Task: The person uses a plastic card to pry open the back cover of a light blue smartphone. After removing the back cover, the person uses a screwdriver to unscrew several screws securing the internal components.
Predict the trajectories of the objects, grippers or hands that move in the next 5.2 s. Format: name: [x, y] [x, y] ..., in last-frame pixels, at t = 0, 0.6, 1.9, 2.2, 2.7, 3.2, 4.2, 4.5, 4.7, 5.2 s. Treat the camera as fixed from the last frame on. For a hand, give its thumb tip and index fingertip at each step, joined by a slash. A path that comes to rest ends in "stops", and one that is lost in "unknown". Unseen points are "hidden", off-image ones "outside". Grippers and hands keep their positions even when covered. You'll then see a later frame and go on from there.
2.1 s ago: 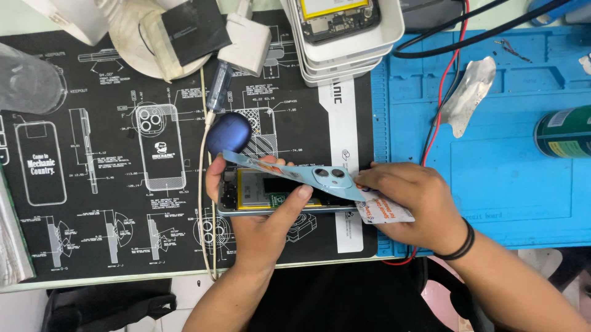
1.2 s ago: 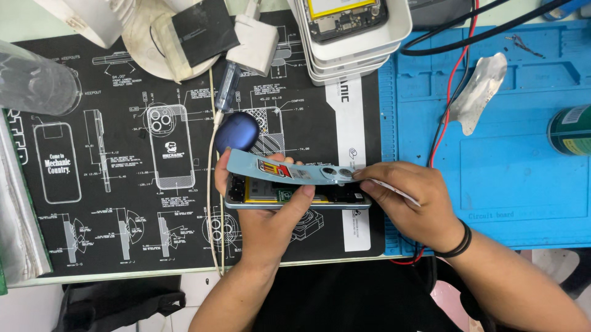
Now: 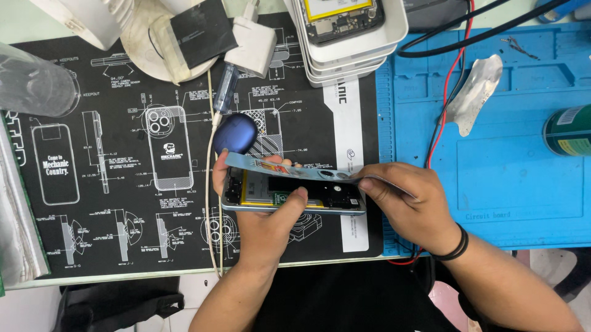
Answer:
smartphone body with yellow-edged battery: [294, 194] [293, 195] [293, 197] [294, 198] [295, 200] [293, 204] [285, 208] [286, 211] stops
light blue phone back cover with gray inside: [290, 170] [290, 169] [297, 166] [302, 164] [309, 157] [314, 149] [316, 148] [321, 149] [328, 153] [330, 151]
white plastic card with orange and blue logo: [387, 184] [388, 185] [397, 184] [396, 177] [403, 168] [412, 165] [462, 167] [463, 161] stops
left hand: [300, 193]/[231, 151] [301, 197]/[230, 152] [299, 204]/[235, 151] [300, 206]/[237, 152] [300, 211]/[241, 153] [298, 217]/[241, 152] [271, 210]/[234, 145] [271, 215]/[233, 146] [272, 220]/[236, 143] [266, 215]/[236, 136]
right hand: [361, 184]/[357, 175] [362, 183]/[360, 174] [369, 177]/[372, 167] [371, 173]/[374, 166] [382, 165]/[378, 164] [393, 162]/[387, 167] [437, 167]/[475, 113] [471, 145]/[491, 123] [434, 151]/[437, 125] [353, 156]/[347, 158]

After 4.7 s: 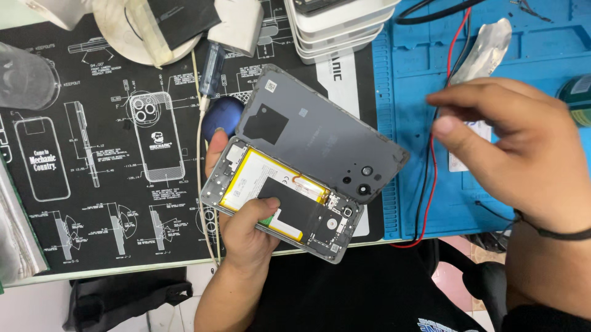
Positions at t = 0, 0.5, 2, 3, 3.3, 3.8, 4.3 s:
smartphone body with yellow-edged battery: [282, 200] [280, 200] [317, 187] [267, 209] [265, 204] [307, 162] [340, 152]
light blue phone back cover with gray inside: [322, 135] [325, 132] [106, 175] [322, 91] [320, 84] stops
left hand: [267, 208]/[226, 129] [261, 202]/[226, 121] [304, 173]/[311, 138] [250, 203]/[220, 147] [244, 204]/[202, 151] [257, 184]/[233, 130] [326, 196]/[301, 172]
right hand: [435, 127]/[438, 99] [349, 138]/[343, 139] [108, 135]/[73, 133] [340, 119]/[313, 85] [336, 167]/[322, 120] [361, 196]/[354, 116] [373, 150]/[356, 144]

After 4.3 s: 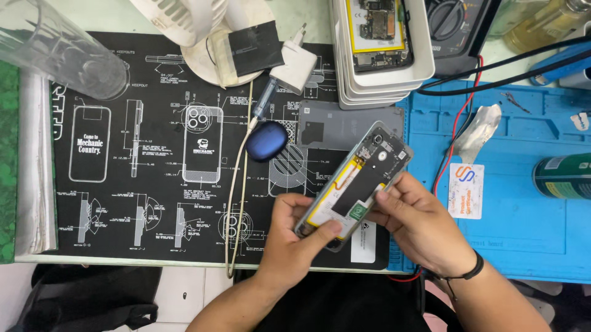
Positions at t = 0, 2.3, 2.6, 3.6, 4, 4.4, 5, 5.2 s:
smartphone body with yellow-edged battery: [355, 187] [340, 208] stops
left hand: [335, 225]/[315, 201] [314, 226]/[292, 185] [307, 225]/[288, 185] [307, 226]/[288, 189] [308, 228]/[288, 191] [307, 228]/[288, 192] [326, 239]/[299, 187] [327, 240]/[303, 187]

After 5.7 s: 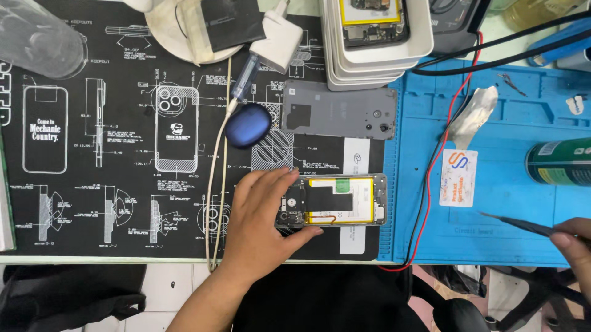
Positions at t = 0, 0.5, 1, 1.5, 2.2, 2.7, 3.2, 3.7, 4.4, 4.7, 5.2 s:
slim metal screwdriver: [536, 228] [422, 179] [401, 178] [396, 173] [400, 173] [425, 165] [420, 181] [385, 185] [396, 184] [403, 183] [388, 185]
white charging cable: [210, 180] [210, 180] [210, 180] [210, 180] [210, 180] [210, 180] [210, 180] [210, 180] [210, 180] [204, 155] [183, 181]
left hand: [318, 231]/[294, 173] [310, 222]/[285, 170] [311, 222]/[283, 168] [312, 223]/[285, 171] [315, 226]/[291, 177] [340, 203]/[330, 157] [335, 228]/[346, 169] [336, 225]/[340, 172] [295, 233]/[270, 163] [251, 221]/[217, 168] [215, 324]/[216, 272]
right hand: [544, 232]/[541, 224] [431, 183]/[437, 175] [412, 188]/[422, 179] [414, 181]/[399, 155] [416, 185]/[400, 151] [433, 172]/[437, 156] [422, 187]/[432, 179] [408, 200]/[411, 185] [408, 196]/[399, 156] [408, 199]/[399, 159] [421, 199]/[384, 160]

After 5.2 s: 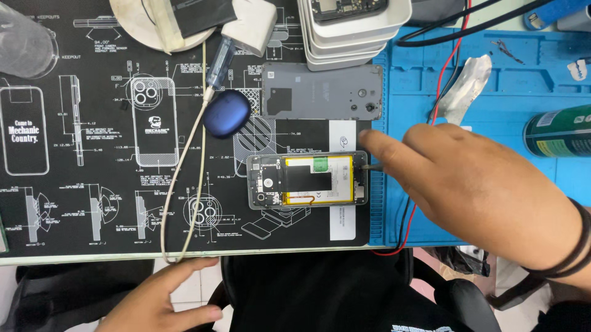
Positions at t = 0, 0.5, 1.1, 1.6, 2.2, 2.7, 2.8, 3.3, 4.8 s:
slim metal screwdriver: [375, 167] [401, 160] [413, 131] [422, 128] [410, 154] [408, 153] [408, 153] [421, 125] [379, 146]
left hand: [215, 313]/[215, 263] [244, 277]/[245, 243] [343, 141]/[338, 87] [321, 105]/[320, 81] [333, 196]/[350, 143] [334, 196]/[350, 141] [336, 196]/[349, 140] [333, 125]/[329, 123] [280, 105]/[305, 108]
right hand: [410, 179]/[370, 141] [419, 174]/[416, 156] [424, 135]/[430, 122] [430, 134]/[439, 122] [411, 159]/[418, 151] [410, 156]/[417, 151] [413, 156]/[420, 149] [428, 125]/[442, 124] [390, 150]/[387, 129]

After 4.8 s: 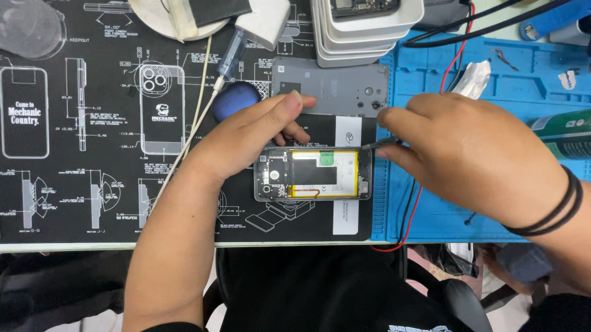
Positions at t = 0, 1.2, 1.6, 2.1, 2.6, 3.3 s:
slim metal screwdriver: [384, 143] [415, 133] [415, 147] [375, 157] [370, 156] hidden
left hand: [290, 98]/[311, 105] [336, 157]/[339, 129] [322, 171]/[340, 131] [323, 170]/[341, 130] [324, 171]/[342, 131] [330, 168]/[340, 131]
right hand: [394, 146]/[393, 126] [426, 131]/[430, 123] [417, 151]/[427, 140] [384, 165]/[409, 162] [388, 168]/[405, 157] [395, 163]/[379, 137]

